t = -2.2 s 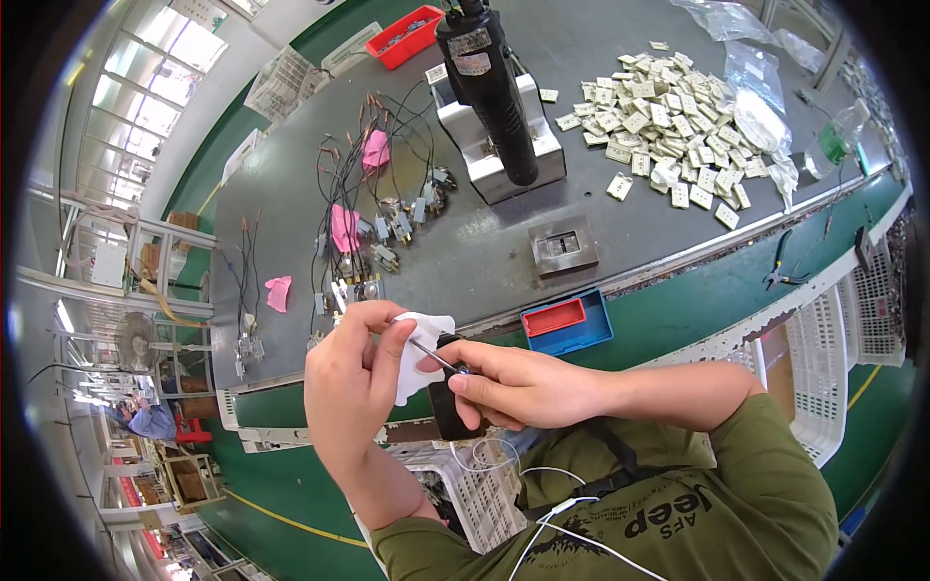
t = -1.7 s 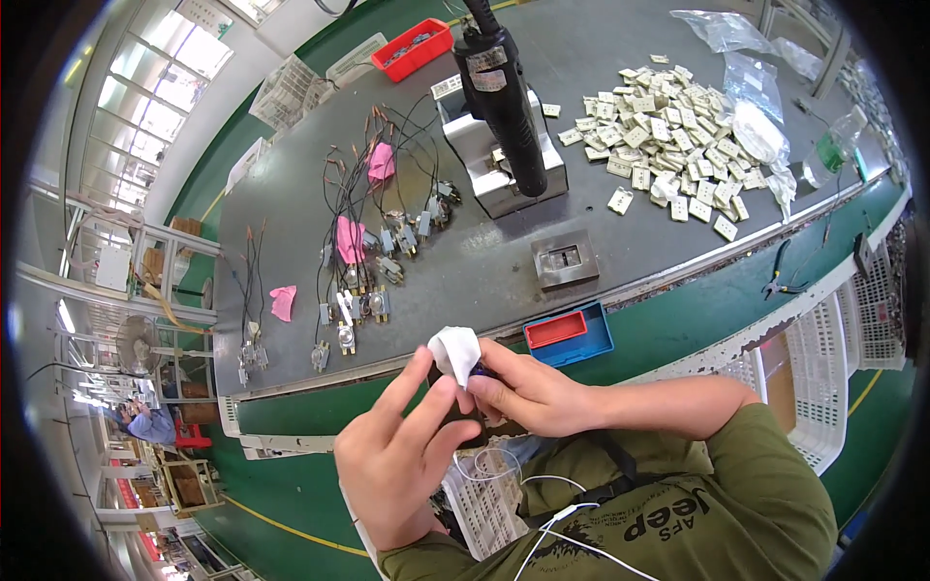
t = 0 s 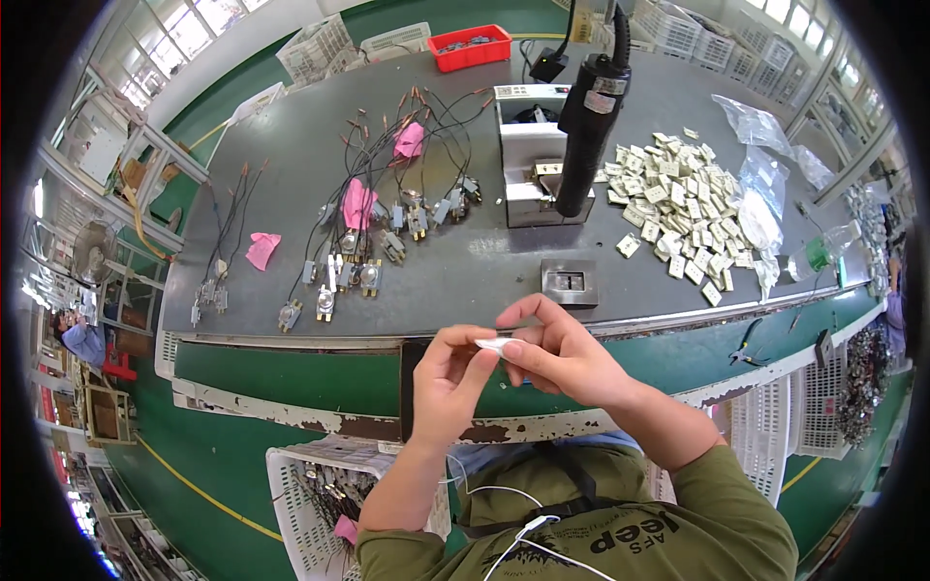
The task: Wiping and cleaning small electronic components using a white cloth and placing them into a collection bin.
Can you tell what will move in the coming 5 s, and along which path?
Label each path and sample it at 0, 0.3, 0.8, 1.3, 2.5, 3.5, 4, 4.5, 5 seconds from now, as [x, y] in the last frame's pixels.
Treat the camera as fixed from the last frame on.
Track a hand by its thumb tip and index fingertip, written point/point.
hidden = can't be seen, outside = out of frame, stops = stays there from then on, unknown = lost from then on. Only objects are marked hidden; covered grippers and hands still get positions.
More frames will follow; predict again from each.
white cloth: [496, 346] [521, 338] [555, 335] [570, 333] [535, 390] [526, 402] [523, 399] [527, 399] [525, 406]
small blue-handled screwdriver: [526, 337] [556, 345] [589, 342] [604, 330] [580, 378] [569, 391] stops
gray electronic component with black wire: [371, 276] [371, 276] [362, 292] [508, 475] [485, 398] [498, 412] [491, 411] [489, 413] [495, 420]
left hand: [484, 350]/[482, 333] [457, 302]/[441, 291] [382, 287]/[373, 287] [501, 495]/[491, 431] [497, 428]/[467, 384] [498, 442]/[475, 391] [502, 441]/[474, 398] [503, 442]/[474, 400] [503, 455]/[478, 405]
right hand: [511, 341]/[502, 322] [529, 349]/[517, 337] [567, 346]/[567, 338] [587, 338]/[587, 327] [558, 394]/[550, 384] [545, 408]/[539, 402] [544, 403]/[540, 400] [550, 404]/[543, 397] [546, 410]/[542, 406]

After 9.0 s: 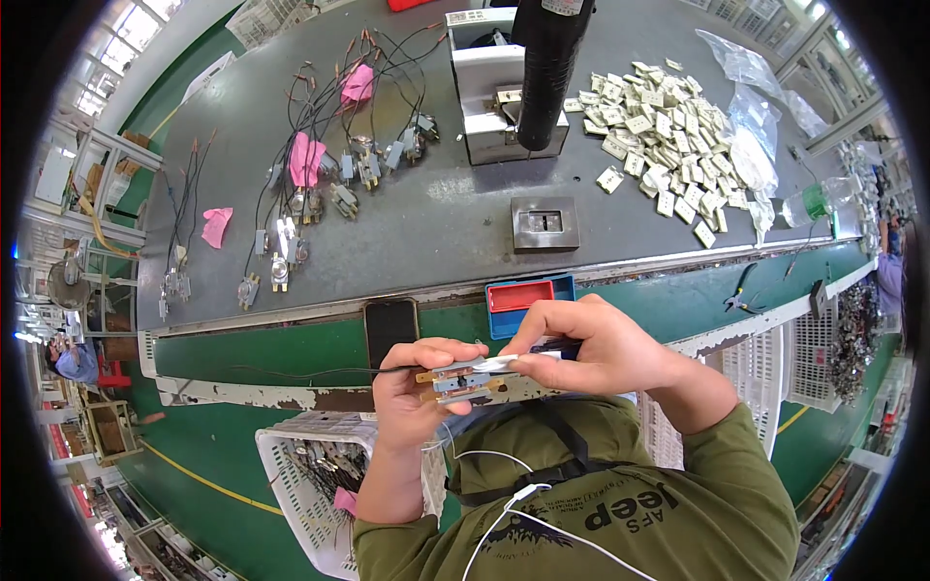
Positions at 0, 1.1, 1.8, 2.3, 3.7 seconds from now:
white cloth: [496, 363] [502, 363] [511, 375] stops

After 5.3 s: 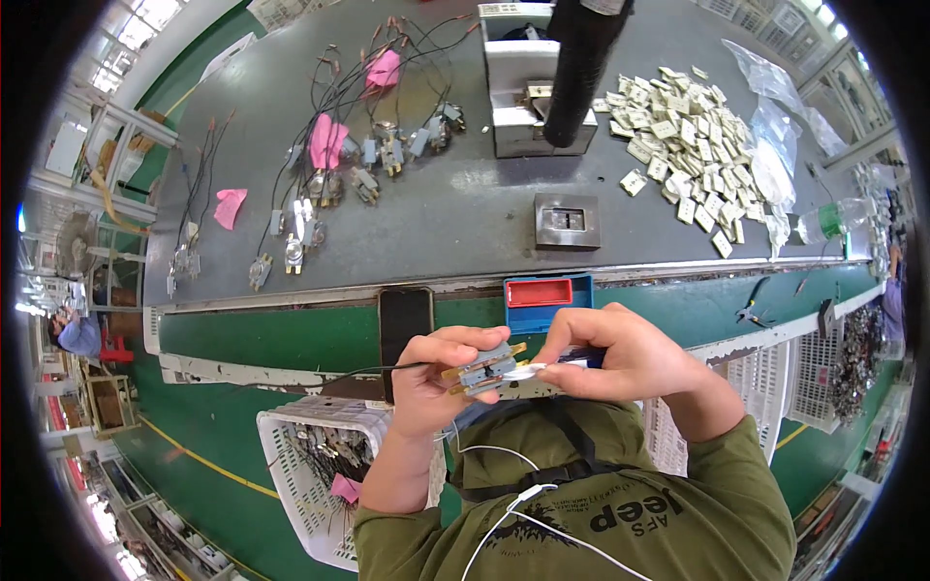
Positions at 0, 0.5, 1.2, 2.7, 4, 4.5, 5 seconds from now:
white cloth: [523, 372] [590, 312] [541, 323] [527, 319] [543, 297] [545, 291] [547, 285]
small blue-handled screwdriver: [577, 357] [612, 307] [583, 322] [565, 303] [575, 295] [550, 284] [588, 283]
gray electronic component with black wire: [485, 370] [220, 415] hidden hidden hidden hidden hidden
left hand: [498, 406]/[466, 357] [226, 432]/[219, 418] [239, 413]/[235, 411] [506, 321]/[512, 306] [522, 306]/[530, 293] [524, 300]/[525, 292] [529, 314]/[520, 281]
right hand: [545, 384]/[550, 378] [598, 318]/[609, 309] [561, 334]/[563, 317] [533, 328]/[521, 318] [559, 309]/[563, 293] [570, 309]/[567, 297] [561, 293]/[559, 289]

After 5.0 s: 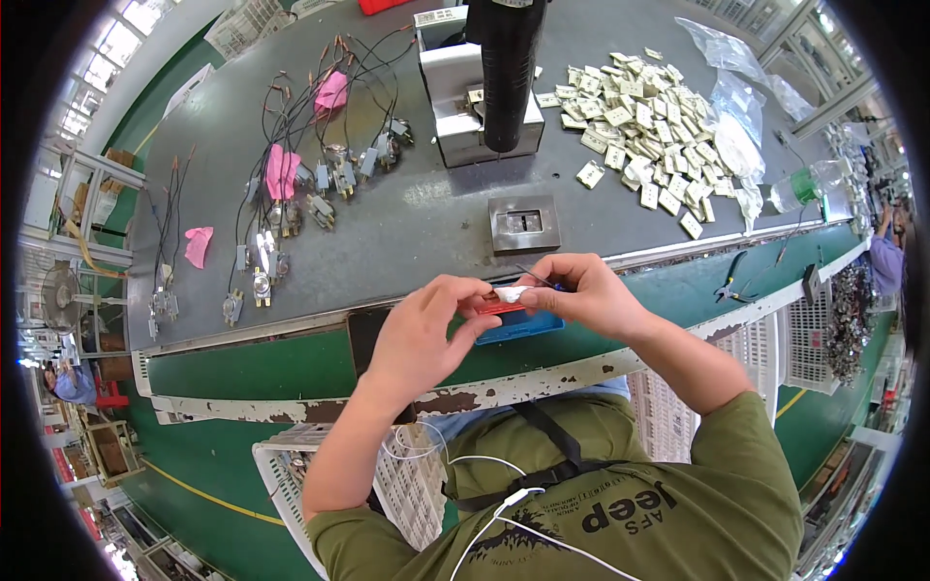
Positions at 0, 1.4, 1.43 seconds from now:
white cloth: [510, 293] [472, 313] [471, 312]
small blue-handled screwdriver: [552, 286] [533, 289] [532, 287]
left hand: [495, 324]/[482, 292] [452, 310]/[463, 296] [452, 310]/[463, 296]
right hand: [525, 300]/[524, 296] [495, 347]/[510, 289] [493, 347]/[509, 289]

